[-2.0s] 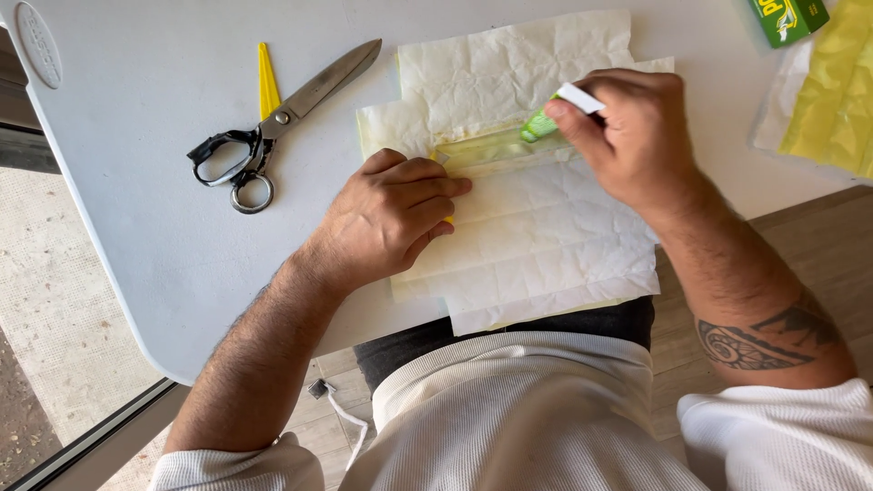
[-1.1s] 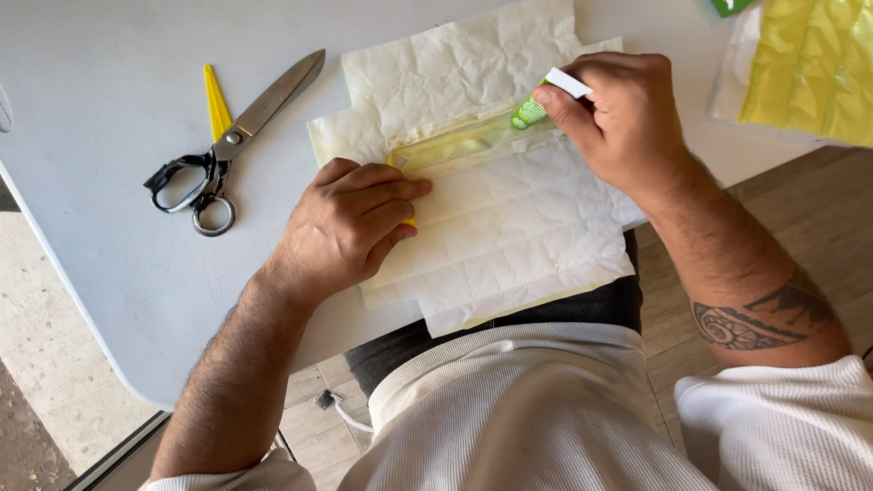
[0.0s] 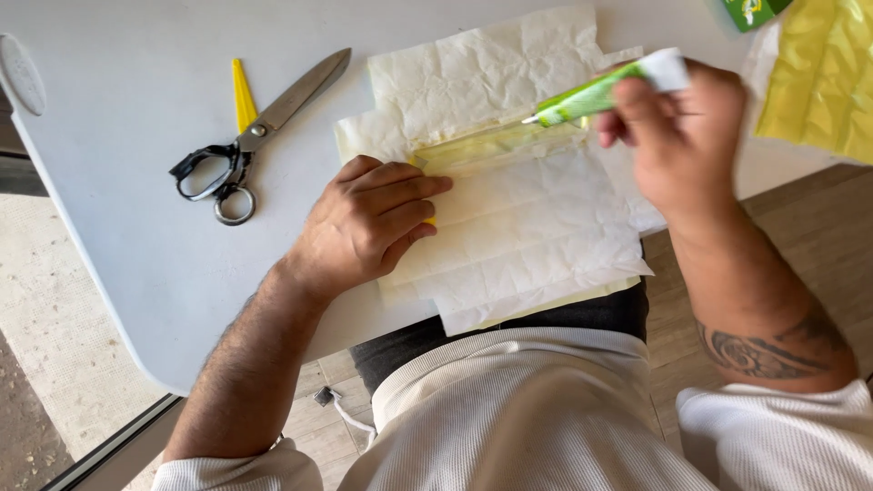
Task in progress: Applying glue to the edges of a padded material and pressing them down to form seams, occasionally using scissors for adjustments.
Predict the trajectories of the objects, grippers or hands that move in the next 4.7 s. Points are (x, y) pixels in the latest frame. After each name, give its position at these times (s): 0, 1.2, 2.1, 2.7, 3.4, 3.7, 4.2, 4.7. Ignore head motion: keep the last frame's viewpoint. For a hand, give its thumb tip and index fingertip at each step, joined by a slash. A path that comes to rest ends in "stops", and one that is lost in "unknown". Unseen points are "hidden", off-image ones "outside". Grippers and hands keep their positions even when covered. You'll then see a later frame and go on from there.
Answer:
green glue tube: (603, 93) (480, 205) (660, 44) stops
yellow glue cap: (430, 221) (415, 196) outside stops
black-handled scissors: (252, 136) (252, 136) (262, 113) (558, 264) (684, 181) (674, 170) (649, 164) (654, 164)
left hand: (435, 215)/(427, 214) (420, 212)/(408, 181) (269, 125)/(252, 101) (570, 306)/(555, 244) (462, 104)/(498, 105) (482, 92)/(493, 107) (475, 104)/(517, 113) (526, 157)/(509, 126)
right hand: (619, 86)/(609, 102) (494, 215)/(480, 197) (652, 75)/(722, 8) (534, 284)/(531, 254) (704, 205)/(694, 170) (690, 194)/(683, 156) (659, 185)/(653, 153) (661, 180)/(655, 149)

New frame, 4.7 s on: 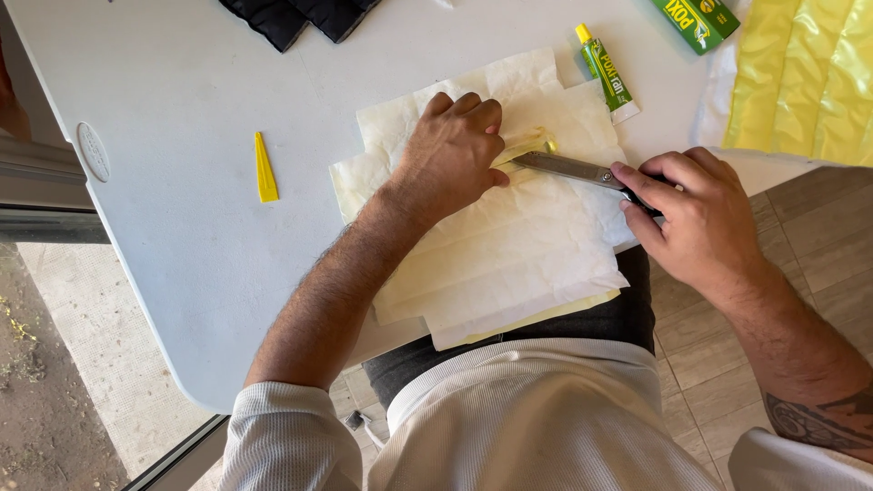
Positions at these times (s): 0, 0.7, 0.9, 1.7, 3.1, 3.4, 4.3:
black-handled scissors: (617, 181) (624, 180) (656, 170) (622, 23) stops
white padded fabric panel with slot: (482, 205) (485, 203) (485, 204) (468, 230) stops
left hand: (505, 183)/(486, 157) (462, 150)/(480, 170) (453, 158)/(474, 172) (448, 172)/(457, 193) (477, 169)/(464, 177) (472, 173)/(465, 168) (430, 202)/(443, 171)
right hand: (626, 196)/(615, 168) (636, 198)/(627, 168) (675, 193)/(668, 158) (622, 48)/(629, 18) (515, 171)/(527, 169) (546, 154)/(538, 142) (533, 180)/(511, 163)

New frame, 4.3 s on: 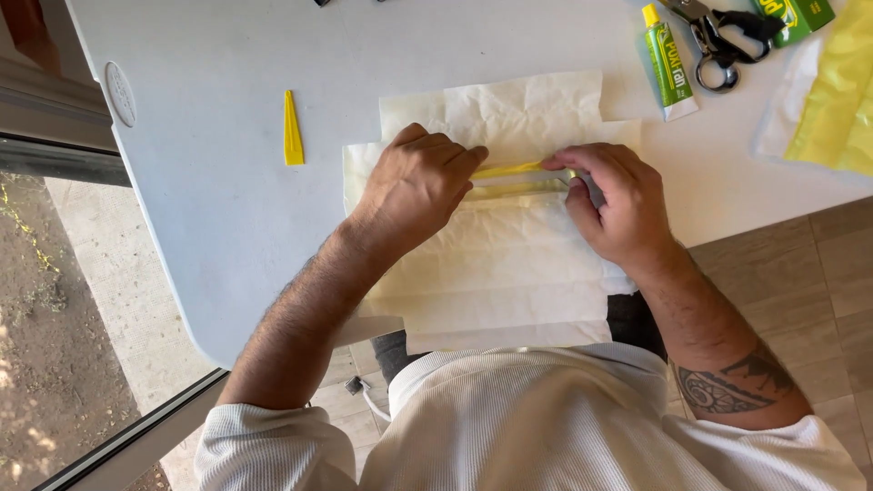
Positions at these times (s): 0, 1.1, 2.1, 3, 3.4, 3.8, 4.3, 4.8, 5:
white padded fabric panel with slot: (496, 215) (497, 215) (492, 222) (494, 223) (497, 222) (496, 223) (476, 236) stops
left hand: (461, 186)/(479, 156) (456, 168)/(465, 156) (361, 166)/(370, 171) (419, 186)/(420, 178) (413, 171)/(417, 170) (404, 178)/(398, 164) (315, 174)/(338, 178) (351, 239)/(382, 229) (429, 240)/(449, 218)
right hand: (575, 176)/(555, 156) (573, 178)/(557, 155) (577, 169)/(565, 149) (578, 171)/(565, 150) (579, 172)/(565, 151) (579, 171)/(566, 150) (632, 133)/(653, 131) (649, 195)/(618, 189) (482, 262)/(481, 209)

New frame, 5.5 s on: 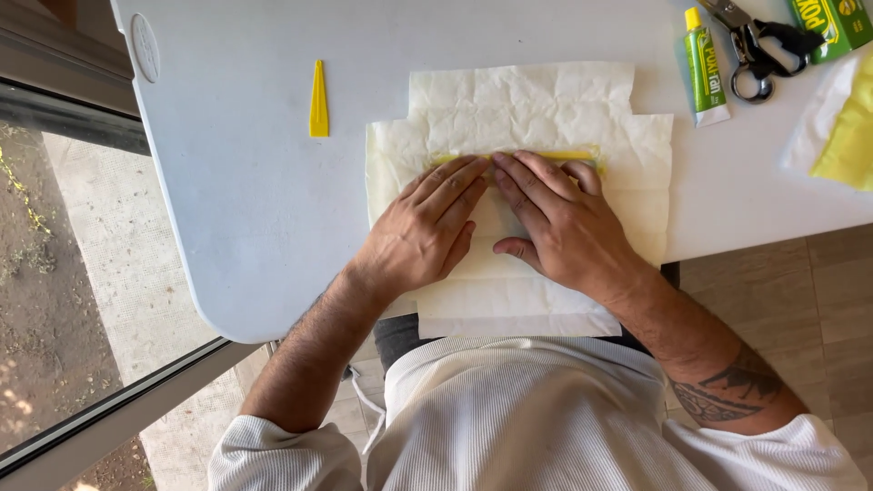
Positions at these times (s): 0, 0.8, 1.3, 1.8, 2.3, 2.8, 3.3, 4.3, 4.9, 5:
green glue tube: (705, 74) (705, 74) (705, 74) (705, 74) (745, 82) (614, 242) (685, 223) (537, 327) (553, 286) (580, 259)
yellow glue cap: (693, 18) (693, 18) (693, 18) (693, 18) (747, 36) (602, 215) (615, 196) (468, 339) (450, 305) (465, 314)
left hand: (472, 219)/(486, 177) (364, 161)/(367, 160) (297, 157)/(294, 146) (302, 162)/(331, 159) (327, 160)/(351, 163) (393, 175)/(386, 175) (409, 272)/(417, 278) (469, 375)/(468, 322) (466, 304)/(454, 294) (481, 314)/(467, 303)
right hand: (486, 244)/(491, 169) (700, 155)/(708, 150) (735, 203)/(724, 215) (695, 76)/(736, 53) (734, 100)/(741, 76) (604, 245)/(602, 214) (636, 228)/(658, 190) (542, 337)/(557, 292) (582, 287)/(582, 268) (606, 263)/(618, 234)

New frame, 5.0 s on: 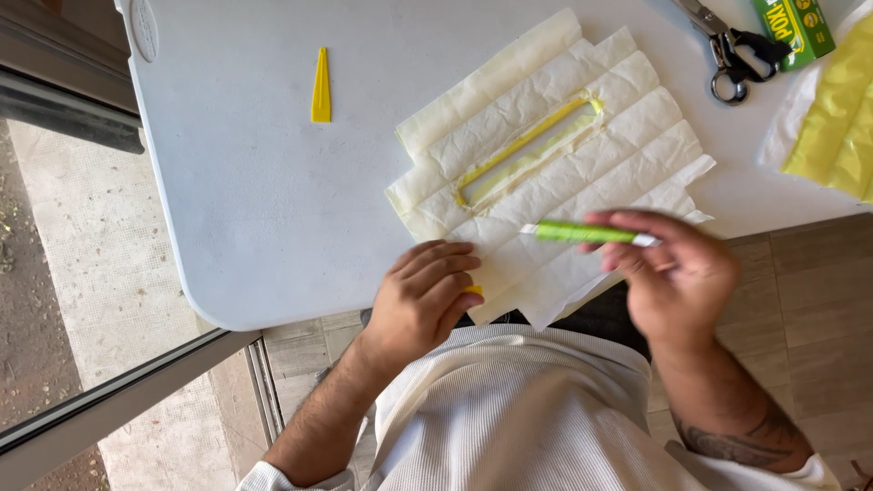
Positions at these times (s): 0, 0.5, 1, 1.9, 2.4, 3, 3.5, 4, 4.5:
green glue tube: (587, 233) (516, 217) (510, 216) (508, 214) (502, 219) (506, 214) (573, 163) (606, 128) (629, 104)
yellow glue cap: (473, 291) (487, 304) (484, 302) (483, 298) (484, 300) (484, 299) stops
left hand: (484, 296)/(469, 288) (508, 314)/(487, 297) (504, 311)/(486, 297) (503, 309)/(483, 295) (503, 310)/(485, 297) (504, 309)/(485, 297) (498, 308)/(484, 295) stops
right hand: (604, 246)/(616, 219) (523, 218)/(529, 208) (522, 219)/(525, 209) (524, 218)/(520, 214) (520, 219)/(514, 209) (523, 216)/(517, 202) (601, 155)/(590, 164) (615, 117)/(615, 126) (636, 88)/(635, 104)

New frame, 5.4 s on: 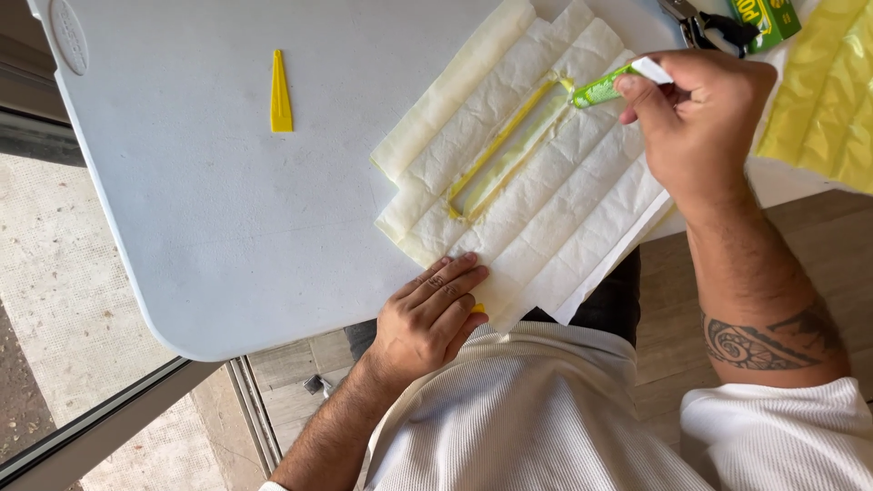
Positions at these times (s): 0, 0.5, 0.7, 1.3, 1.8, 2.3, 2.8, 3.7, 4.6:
green glue tube: (611, 86) (606, 94) (606, 90) (576, 123) (597, 80) (585, 85) (578, 90) (527, 140) (491, 184)
right hand: (619, 65)/(622, 77) (610, 73)/(614, 83) (615, 70)/(619, 88) (582, 107)/(589, 122) (604, 63)/(612, 77) (592, 64)/(600, 89) (581, 69)/(596, 94) (530, 123)/(535, 129) (496, 173)/(496, 170)

